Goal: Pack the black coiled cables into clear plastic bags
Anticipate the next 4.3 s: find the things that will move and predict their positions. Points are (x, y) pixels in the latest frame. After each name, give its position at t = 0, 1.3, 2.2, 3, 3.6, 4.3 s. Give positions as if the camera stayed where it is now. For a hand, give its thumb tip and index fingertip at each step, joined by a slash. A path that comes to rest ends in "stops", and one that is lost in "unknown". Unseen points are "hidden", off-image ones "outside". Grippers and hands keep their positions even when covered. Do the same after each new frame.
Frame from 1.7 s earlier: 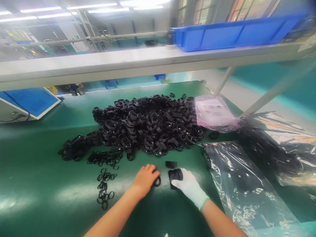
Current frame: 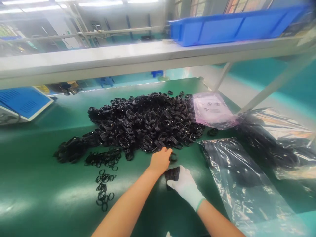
stack of black coiled cables: (172, 176) (173, 180) (171, 180) (171, 179) (169, 177) outside
clear plastic bag of cables: (239, 184) (239, 184) (239, 184) (239, 184) (239, 184) (237, 173)
left hand: (167, 163)/(171, 154) (168, 199)/(165, 177) (169, 199)/(165, 175) (168, 196)/(166, 174) (164, 190)/(165, 173) (251, 236)/(258, 222)

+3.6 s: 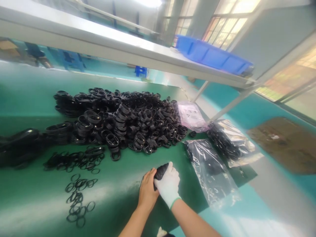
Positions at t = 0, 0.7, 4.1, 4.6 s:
stack of black coiled cables: (161, 174) outside (204, 161) (207, 162)
left hand: (156, 187)/(157, 171) (224, 209)/(227, 198) (205, 164)/(205, 158) (206, 162)/(206, 157)
right hand: (158, 177)/(172, 163) outside/(242, 218) (210, 168)/(206, 161) (213, 168)/(209, 161)

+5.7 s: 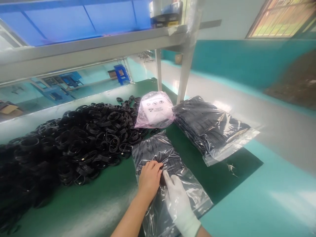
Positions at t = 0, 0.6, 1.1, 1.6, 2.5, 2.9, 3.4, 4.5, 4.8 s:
stack of black coiled cables: (162, 175) (163, 171) (163, 172) (158, 181) stops
left hand: (159, 170)/(163, 165) (162, 174)/(164, 165) (161, 175)/(164, 166) (139, 195)/(142, 187) (158, 180)/(160, 170) (153, 185)/(152, 174) outside (160, 180)/(157, 168) (154, 236)/outside
right hand: (172, 189)/(165, 171) (165, 188)/(169, 169) (164, 187)/(168, 168) (171, 193)/(169, 182) (174, 199)/(165, 185) (173, 203)/(166, 185) (173, 200)/(168, 183) (177, 200)/(172, 183) (169, 207)/(161, 199)

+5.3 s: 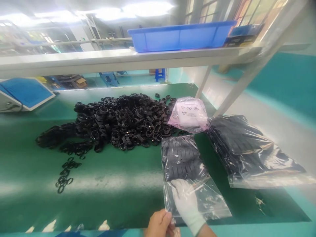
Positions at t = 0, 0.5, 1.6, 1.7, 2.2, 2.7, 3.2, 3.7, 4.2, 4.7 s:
clear plastic bag of cables: (190, 178) (189, 179) (190, 181) (193, 183) (193, 180) (183, 180) stops
stack of black coiled cables: hidden hidden hidden hidden hidden hidden (124, 165) (126, 165) (114, 179) (122, 175)
left hand: (172, 211)/(172, 225) (171, 212)/(172, 229) (165, 163)/(164, 159) (170, 164)/(169, 160) (146, 170)/(146, 169) (123, 136)/(126, 135) (118, 154)/(124, 151) (117, 149)/(122, 147) (117, 193)/(123, 169) (108, 179)/(119, 170)
right hand: (176, 190)/(172, 184) (169, 188)/(165, 182) (177, 203)/(172, 192) (180, 203)/(175, 191) (187, 213)/(180, 201) unknown

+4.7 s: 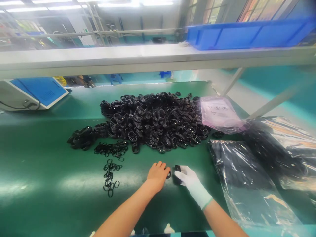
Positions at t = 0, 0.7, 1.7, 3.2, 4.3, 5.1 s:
stack of black coiled cables: (177, 174) (177, 176) (175, 178) (172, 177) (170, 178) (170, 180)
left hand: (161, 178)/(169, 169) (174, 179)/(175, 167) (173, 183)/(174, 169) (168, 174)/(167, 177) (166, 177)/(164, 179) (146, 190)/(152, 174)

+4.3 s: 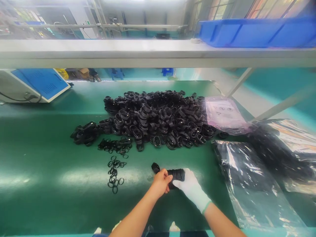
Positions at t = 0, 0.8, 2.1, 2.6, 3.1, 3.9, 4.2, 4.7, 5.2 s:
clear plastic bag of cables: (252, 184) (252, 184) (252, 184) (252, 184) (252, 184) (252, 184) (254, 176) (252, 173) (244, 173)
stack of black coiled cables: (176, 176) (175, 178) (173, 178) (171, 177) (169, 177) outside outside (267, 195) (266, 191)
black coiled cable: (156, 168) (154, 173) (163, 179) hidden hidden hidden hidden hidden hidden
left hand: (172, 175)/(169, 177) (151, 187)/(158, 171) (165, 193)/(165, 171) (165, 193)/(164, 171) (163, 190)/(164, 171) (237, 204)/(238, 189) (260, 206)/(262, 206) (278, 223)/(276, 223) unknown
right hand: (176, 181)/(180, 173) (174, 183)/(181, 173) (174, 182)/(180, 173) (169, 180)/(183, 169) (166, 182)/(185, 168) outside/(270, 221) outside/(283, 228) (268, 203)/(283, 187) (267, 198)/(285, 187)

